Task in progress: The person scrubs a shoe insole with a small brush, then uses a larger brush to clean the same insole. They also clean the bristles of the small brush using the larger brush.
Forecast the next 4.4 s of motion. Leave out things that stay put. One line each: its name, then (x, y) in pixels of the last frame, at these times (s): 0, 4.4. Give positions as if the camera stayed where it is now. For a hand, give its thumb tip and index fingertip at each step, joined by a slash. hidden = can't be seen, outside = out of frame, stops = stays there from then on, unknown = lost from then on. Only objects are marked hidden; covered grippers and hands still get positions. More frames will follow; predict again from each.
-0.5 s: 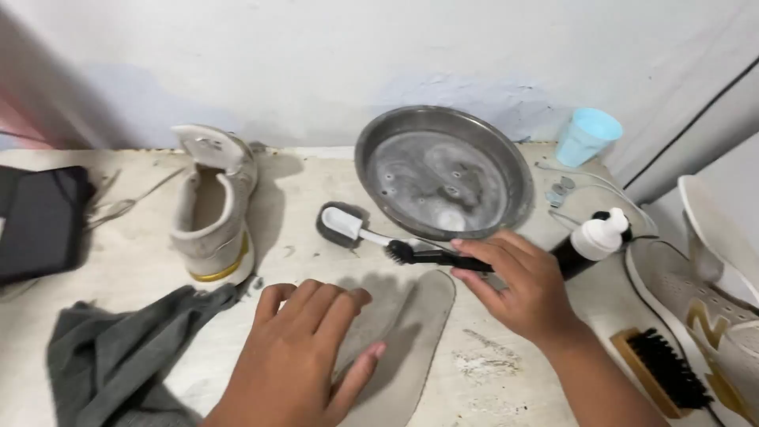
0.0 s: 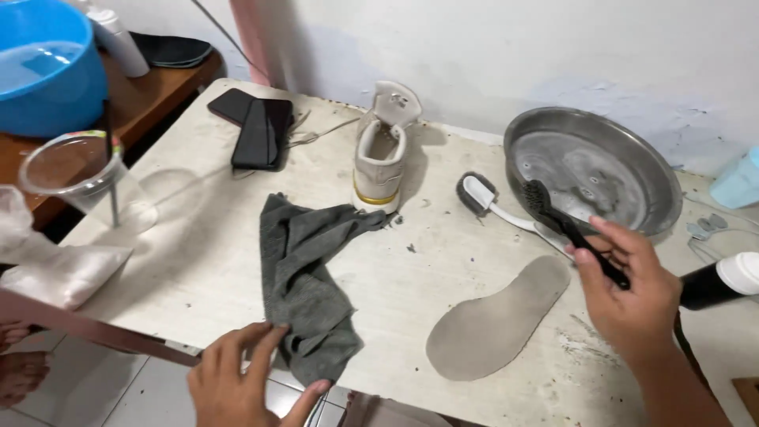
small black scrubbing brush: (575, 235) (298, 341)
dark gray cloth: (308, 282) (366, 383)
left hand: (328, 379)/(284, 328) (302, 376)/(315, 356)
right hand: (579, 252)/(596, 224) (372, 421)/(384, 401)

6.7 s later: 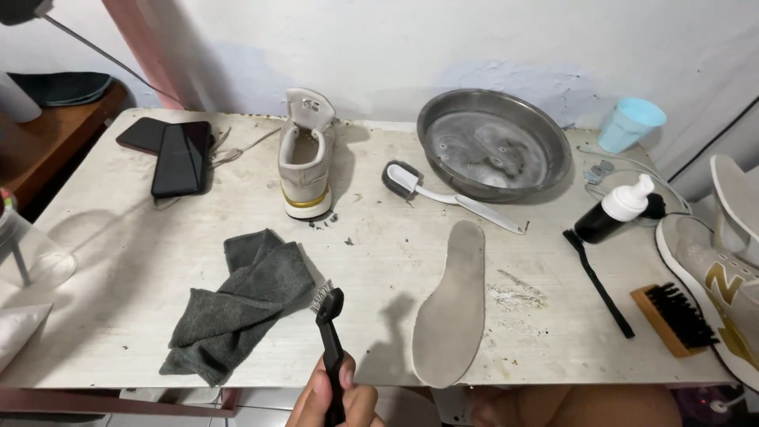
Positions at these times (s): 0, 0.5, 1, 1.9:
small black scrubbing brush: (332, 353) (421, 360) (565, 354) (530, 268)
beige shoe insole: (454, 306) (454, 306) (454, 306) (462, 290)
left hand: (321, 381)/(345, 397) (410, 376)/(434, 413) (500, 386)/(499, 368) (465, 341)/(467, 313)

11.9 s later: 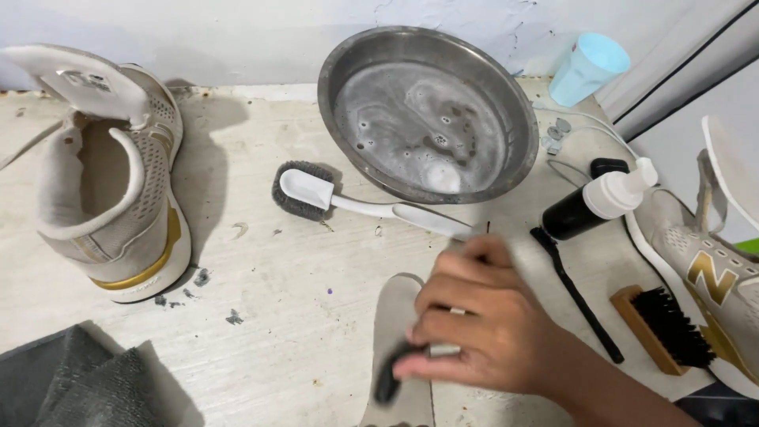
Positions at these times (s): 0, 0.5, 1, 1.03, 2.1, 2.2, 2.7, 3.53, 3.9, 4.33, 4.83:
small black scrubbing brush: (417, 348) (458, 278) (454, 298) (457, 292) (493, 282) (457, 359) (500, 281) (496, 289) (467, 356) (512, 277) (483, 303)
right hand: (388, 373)/(420, 343) (422, 291)/(459, 275) (426, 318)/(446, 299) (421, 331)/(442, 312) (465, 291)/(500, 282) (431, 384)/(456, 362) (472, 290)/(506, 279) (458, 317)/(485, 303) (436, 386)/(469, 361) (472, 307)/(497, 289) (459, 314)/(486, 300)

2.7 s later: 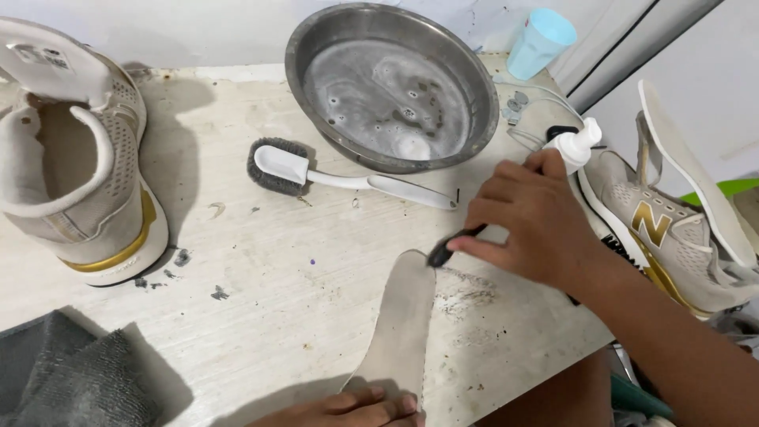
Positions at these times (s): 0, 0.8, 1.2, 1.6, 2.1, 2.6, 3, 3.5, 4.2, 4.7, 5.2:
small black scrubbing brush: (472, 232) (469, 239) (447, 301) (482, 228) (458, 251) (441, 253) (460, 215) (423, 269) (415, 290) (435, 241) (419, 261)
right hand: (448, 244)/(477, 230) (437, 269)/(460, 253) (420, 330)/(449, 305) (448, 259)/(470, 241) (437, 263)/(461, 249) (410, 272)/(447, 258) (428, 239)/(452, 222) (400, 294)/(428, 272) (390, 318)/(418, 292) (410, 258)/(441, 239) (393, 287)/(420, 261)

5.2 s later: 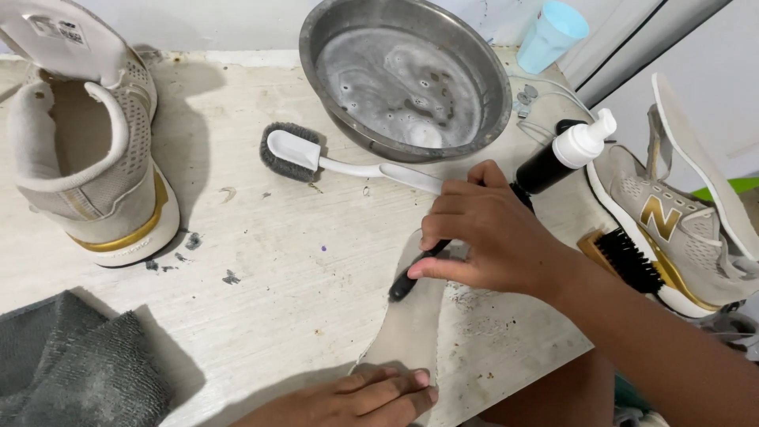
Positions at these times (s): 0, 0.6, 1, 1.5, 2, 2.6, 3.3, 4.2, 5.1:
small black scrubbing brush: (434, 250) (425, 284) (467, 204) (453, 209) (451, 221) (458, 268) (511, 232) (510, 286) (560, 270)
beige shoe insole: (406, 337) (409, 337) (408, 335) (408, 334) (409, 334) (409, 331) (406, 333) (407, 341) (446, 384)
left hand: outside/(433, 397) outside/(433, 396) outside/(433, 399) outside/(433, 398) outside/(435, 398) outside/(435, 397) outside/(432, 395) outside/(453, 417) (374, 412)/(427, 355)
right hand: (408, 276)/(435, 250) (404, 309)/(433, 280) (439, 221)/(470, 206) (426, 226)/(458, 209) (423, 240)/(456, 225) (442, 267)/(461, 251) (478, 246)/(504, 238) (475, 293)/(503, 280) (529, 257)/(542, 256)

